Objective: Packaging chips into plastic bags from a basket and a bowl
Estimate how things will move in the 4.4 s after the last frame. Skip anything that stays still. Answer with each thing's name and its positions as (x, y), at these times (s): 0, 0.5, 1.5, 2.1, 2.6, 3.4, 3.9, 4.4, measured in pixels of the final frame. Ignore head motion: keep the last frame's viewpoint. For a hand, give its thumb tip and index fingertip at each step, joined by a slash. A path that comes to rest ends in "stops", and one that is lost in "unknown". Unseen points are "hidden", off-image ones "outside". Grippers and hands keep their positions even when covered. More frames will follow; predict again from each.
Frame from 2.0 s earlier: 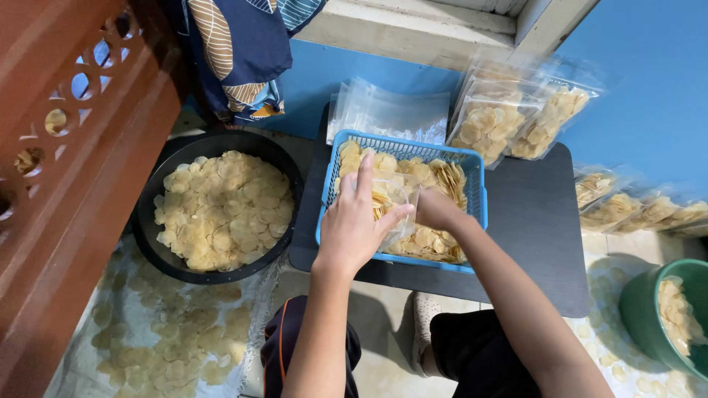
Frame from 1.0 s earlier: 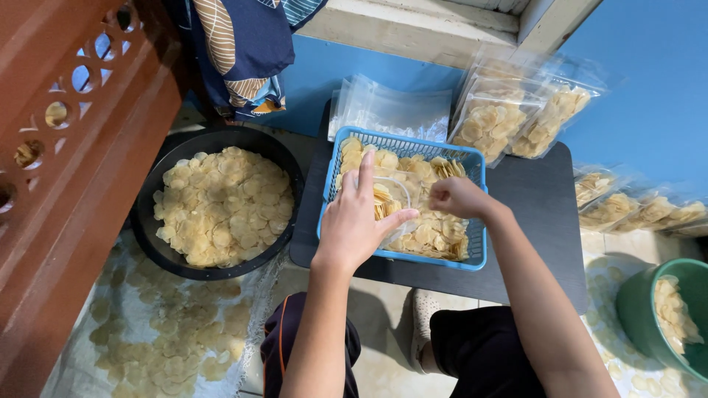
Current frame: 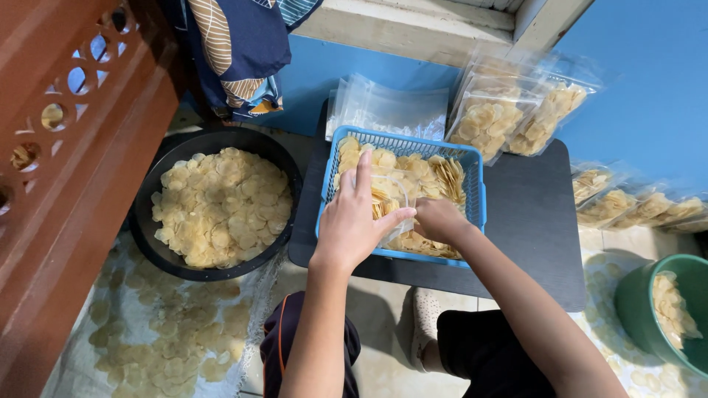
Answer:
left hand: (414, 211)/(367, 151) (414, 210)/(367, 153) (410, 243)/(377, 155) (410, 244)/(381, 159) (410, 243)/(380, 159) (411, 242)/(380, 160) (412, 243)/(388, 162) (406, 248)/(395, 164)
right hand: (415, 228)/(425, 219) (420, 215)/(423, 213) (403, 191)/(408, 194) (402, 205)/(394, 194) (393, 188)/(397, 190) (391, 201)/(392, 198) (392, 201)/(393, 194) (411, 212)/(397, 202)

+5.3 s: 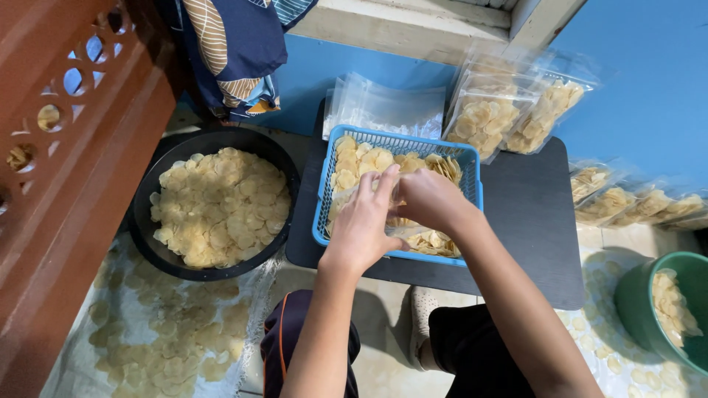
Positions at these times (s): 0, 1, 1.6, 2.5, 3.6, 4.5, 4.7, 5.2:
left hand: (405, 250)/(394, 168) (440, 230)/(380, 186) (428, 245)/(385, 169) (420, 237)/(374, 162) (428, 240)/(380, 161) (425, 238)/(375, 163) stops
right hand: (391, 215)/(397, 206) (435, 197)/(433, 186) (440, 185)/(439, 179) (440, 167)/(438, 164) (405, 206)/(409, 213) (422, 195)/(426, 188) (431, 186)/(432, 185) (442, 192)/(442, 188)

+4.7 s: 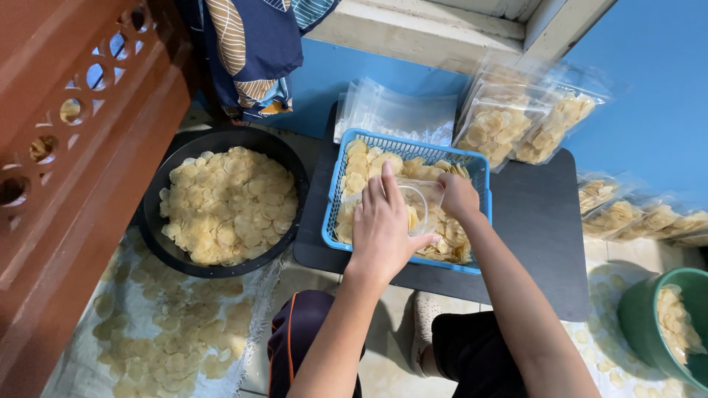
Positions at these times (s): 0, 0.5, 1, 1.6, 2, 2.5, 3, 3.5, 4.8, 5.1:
small stack of yellow chips: hidden (449, 189) (449, 158) hidden hidden hidden hidden hidden hidden hidden
right hand: (437, 189)/(437, 188) (448, 195)/(448, 192) (460, 161)/(461, 142) (417, 200)/(412, 208) (415, 213)/(407, 221) (422, 220)/(414, 225) (458, 160)/(449, 160) (435, 205)/(435, 172) (468, 201)/(447, 181) (457, 214)/(454, 207)

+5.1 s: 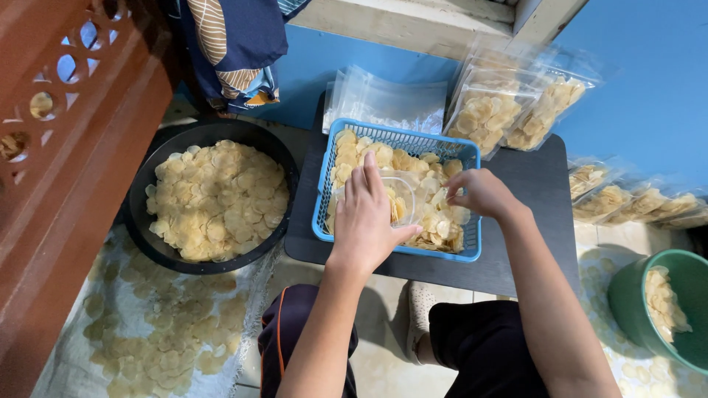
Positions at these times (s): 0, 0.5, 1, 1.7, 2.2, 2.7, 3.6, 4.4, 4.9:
small stack of yellow chips: hidden (447, 186) (417, 184) hidden hidden hidden hidden hidden hidden
left hand: (415, 227)/(369, 151) (416, 229)/(369, 153) (414, 235)/(371, 151) (401, 242)/(373, 149) (406, 243)/(376, 150) (411, 247)/(383, 154) (409, 245)/(379, 156) (412, 237)/(377, 154) (414, 233)/(372, 152)
right hand: (451, 206)/(448, 199) (450, 191)/(444, 185) (425, 181)/(421, 176) (390, 194)/(385, 189) (396, 205)/(400, 204) (394, 191)/(402, 191) (390, 205)/(393, 202) (396, 198)/(385, 193) (432, 192)/(429, 178)

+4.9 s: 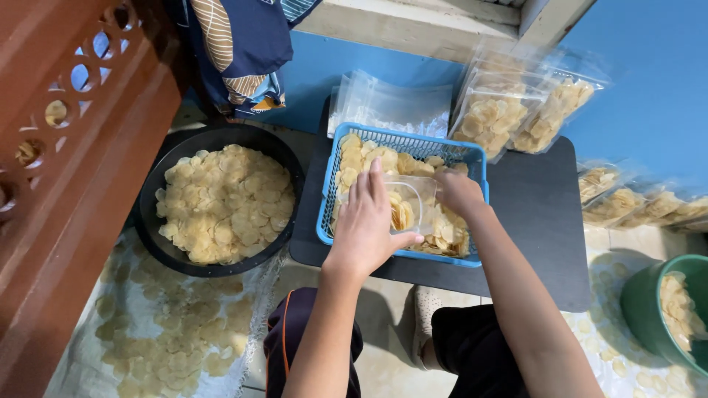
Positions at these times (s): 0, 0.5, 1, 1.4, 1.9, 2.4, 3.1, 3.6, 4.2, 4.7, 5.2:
pale yellow chip: hidden hidden hidden (446, 186) (426, 172) (401, 207) (398, 209) (397, 208) (395, 211) (397, 211) hidden
pale yellow chip: hidden hidden hidden hidden hidden hidden hidden hidden hidden (432, 171) (403, 207)
left hand: (419, 238)/(376, 156) (413, 241)/(380, 168) (413, 241)/(380, 170) (401, 249)/(382, 168) (403, 248)/(381, 169) (404, 248)/(382, 169) (406, 244)/(380, 169) (405, 242)/(379, 168) (403, 244)/(379, 171) (396, 254)/(380, 172) (396, 254)/(379, 173)
right hand: (439, 195)/(435, 181) (430, 187)/(423, 172) (419, 192)/(418, 178) (443, 198)/(445, 193) (413, 180)/(421, 168) (403, 210)/(407, 201) (449, 201)/(444, 196) (439, 191)/(437, 187) (454, 239)/(449, 229) (434, 177)/(441, 164) (415, 193)/(411, 196)

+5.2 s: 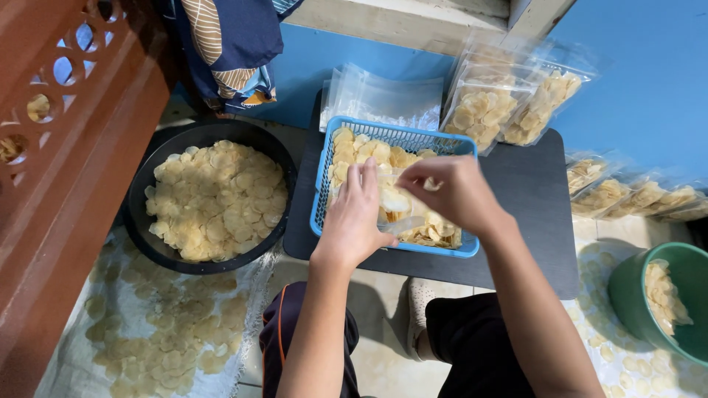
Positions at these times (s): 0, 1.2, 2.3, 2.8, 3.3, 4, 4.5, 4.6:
pale yellow chip: hidden hidden hidden hidden (427, 141) (391, 192) stops
right hand: (408, 181)/(403, 184) (454, 201)/(452, 196) (443, 210)/(442, 206) (401, 211)/(405, 195) (431, 146)/(431, 119) (440, 156)/(438, 161) (421, 210)/(426, 197) (424, 199)/(427, 188)

